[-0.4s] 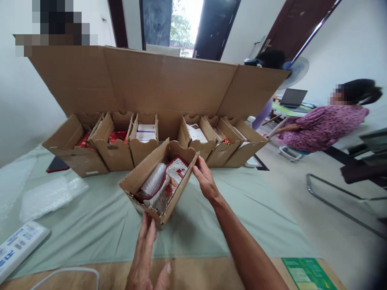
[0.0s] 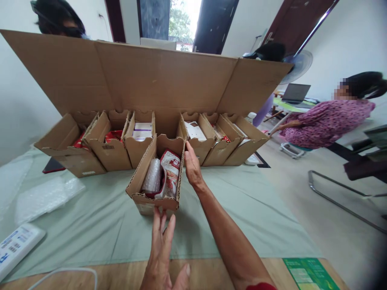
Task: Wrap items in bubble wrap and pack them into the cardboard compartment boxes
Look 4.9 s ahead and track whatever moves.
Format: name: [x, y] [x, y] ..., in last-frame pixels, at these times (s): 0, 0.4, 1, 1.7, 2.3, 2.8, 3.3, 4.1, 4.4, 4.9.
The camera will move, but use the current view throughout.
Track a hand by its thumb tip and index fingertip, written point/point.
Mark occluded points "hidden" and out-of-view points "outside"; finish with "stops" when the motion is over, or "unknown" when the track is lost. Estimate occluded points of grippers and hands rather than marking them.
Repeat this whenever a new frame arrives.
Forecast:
cardboard box with snack bags and wrapped item: [158, 176] [167, 169] [173, 145] [167, 131] stops
cardboard box with white and purple packs: [140, 137] [140, 137] [140, 137] [140, 137] [133, 161] [176, 197] [167, 163] [163, 163] stops
bubble wrap sheet: [48, 197] [48, 197] [48, 197] [48, 197] [48, 197] [48, 197] [48, 197] [45, 192] [38, 182] [160, 223]
left hand: [193, 262]/[172, 213] [185, 239]/[182, 206] [193, 178]/[186, 162] [153, 248]/[159, 233] [133, 240]/[121, 218] [139, 230]/[125, 210] [150, 195]/[135, 176] [131, 241]/[137, 219] [127, 236]/[130, 215] [118, 229]/[115, 214]
right hand: [186, 149]/[183, 139] [191, 164]/[181, 159] [189, 170]/[185, 164] [169, 169]/[166, 161] [151, 178]/[150, 180] [210, 224]/[208, 200] [183, 179]/[186, 172] [61, 196]/[55, 197] [66, 177]/[64, 181] [187, 214]/[192, 217]

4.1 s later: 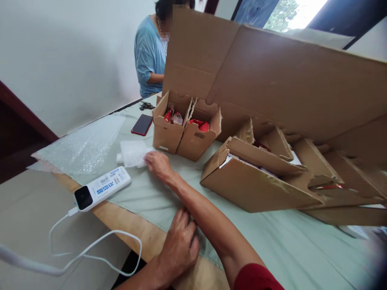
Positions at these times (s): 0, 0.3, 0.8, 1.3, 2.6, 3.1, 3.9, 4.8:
bubble wrap sheet: [137, 153] [148, 147] [233, 244] [251, 277] [245, 277] [231, 257] [224, 257] [226, 247]
left hand: [192, 237]/[201, 220] [189, 230]/[197, 212] [194, 223]/[182, 202] [214, 267]/[221, 244] [231, 222]/[236, 214] [211, 271]/[220, 254] [197, 219]/[200, 202] [203, 238]/[204, 216]
right hand: [145, 162]/[141, 160] [168, 153]/[162, 155] [279, 260]/[272, 262] [300, 283]/outside outside [256, 263]/[252, 250] [258, 240]/[250, 228] [254, 249]/[254, 229]

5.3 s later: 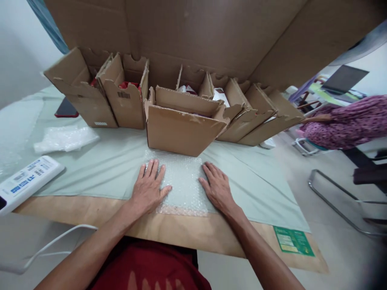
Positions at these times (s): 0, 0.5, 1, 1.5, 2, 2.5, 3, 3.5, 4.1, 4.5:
bubble wrap sheet: [179, 185] [172, 184] [175, 184] [177, 182] [174, 181] [182, 187] [217, 81] [190, 107] [191, 113] [194, 112]
left hand: [167, 184]/[163, 166] [170, 214]/[169, 185] [145, 190]/[149, 186] [147, 178]/[147, 166] [146, 179]/[142, 172] [151, 173]/[148, 159] [165, 84]/[171, 84] [158, 106]/[158, 106] [163, 111]/[163, 114] unknown
right hand: [202, 178]/[201, 167] [205, 209]/[195, 208] [207, 215]/[205, 183] [203, 186]/[205, 174] [196, 178]/[199, 174] [214, 184]/[213, 172] [257, 94]/[250, 88] [219, 118]/[215, 122] [215, 121]/[209, 124] [234, 104]/[230, 111]

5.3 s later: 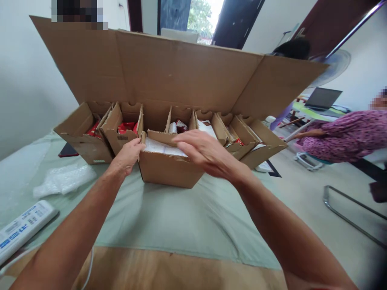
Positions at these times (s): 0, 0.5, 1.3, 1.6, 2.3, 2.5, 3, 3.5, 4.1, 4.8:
cardboard box with white and purple packs: [174, 161] [171, 159] [151, 184] [187, 154] [133, 177] [132, 173] [132, 167] [139, 164] [151, 139] [152, 127]
bubble wrap sheet: [164, 148] [167, 150] [151, 174] [180, 148] [130, 170] [131, 164] [130, 163] [140, 160] [152, 131] [154, 123]
left hand: [150, 145]/[149, 142] [136, 142]/[142, 141] [120, 192]/[115, 168] [145, 178]/[129, 141] [130, 231]/[101, 201] [127, 216]/[102, 190] [129, 220]/[108, 193] [150, 226]/[134, 197] [168, 171]/[152, 153] [146, 232]/[149, 207]
right hand: [180, 146]/[172, 150] [187, 143]/[177, 140] [192, 187]/[194, 163] [228, 171]/[229, 145] [164, 152]/[163, 143] [161, 149]/[162, 138] [157, 165]/[162, 152] [161, 155]/[160, 146] [169, 164]/[169, 159] [147, 160]/[144, 152]

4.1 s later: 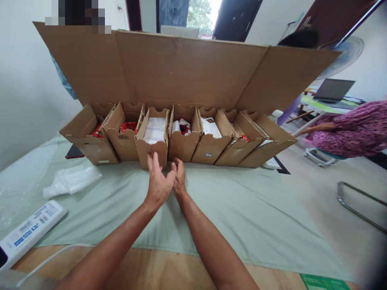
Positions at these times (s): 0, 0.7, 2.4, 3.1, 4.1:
cardboard box with white and purple packs: [154, 139] [154, 123] stops
cardboard box with red packets: [125, 132] [125, 132] [173, 160] stops
bubble wrap sheet: [155, 130] [157, 122] stops
bubble wrap sheet: [73, 179] [73, 179] [73, 179] [73, 179] [97, 199]
left hand: [172, 169]/[156, 153] [152, 232]/[155, 206] unknown
right hand: [173, 163]/[172, 158] [150, 159]/[147, 152] [194, 184]/[195, 176] [107, 187]/[96, 187] [135, 211]/[114, 208]

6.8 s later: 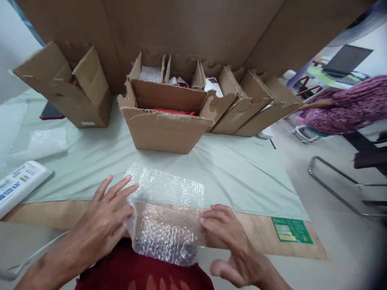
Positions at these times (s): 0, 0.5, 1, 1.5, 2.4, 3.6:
bubble wrap sheet: [166, 214] [164, 204] [164, 189] [170, 188] [162, 180] [163, 180]
left hand: [126, 212]/[130, 217] [117, 208]/[127, 212] [115, 202]/[124, 201] [132, 182]/[132, 167] [157, 180]/[159, 166] [161, 208]/[163, 182]
right hand: [210, 262]/[198, 221] [197, 180]/[197, 182] [199, 170]/[199, 171] [205, 168]/[206, 162] [169, 181]/[165, 166] [209, 211]/[196, 203]

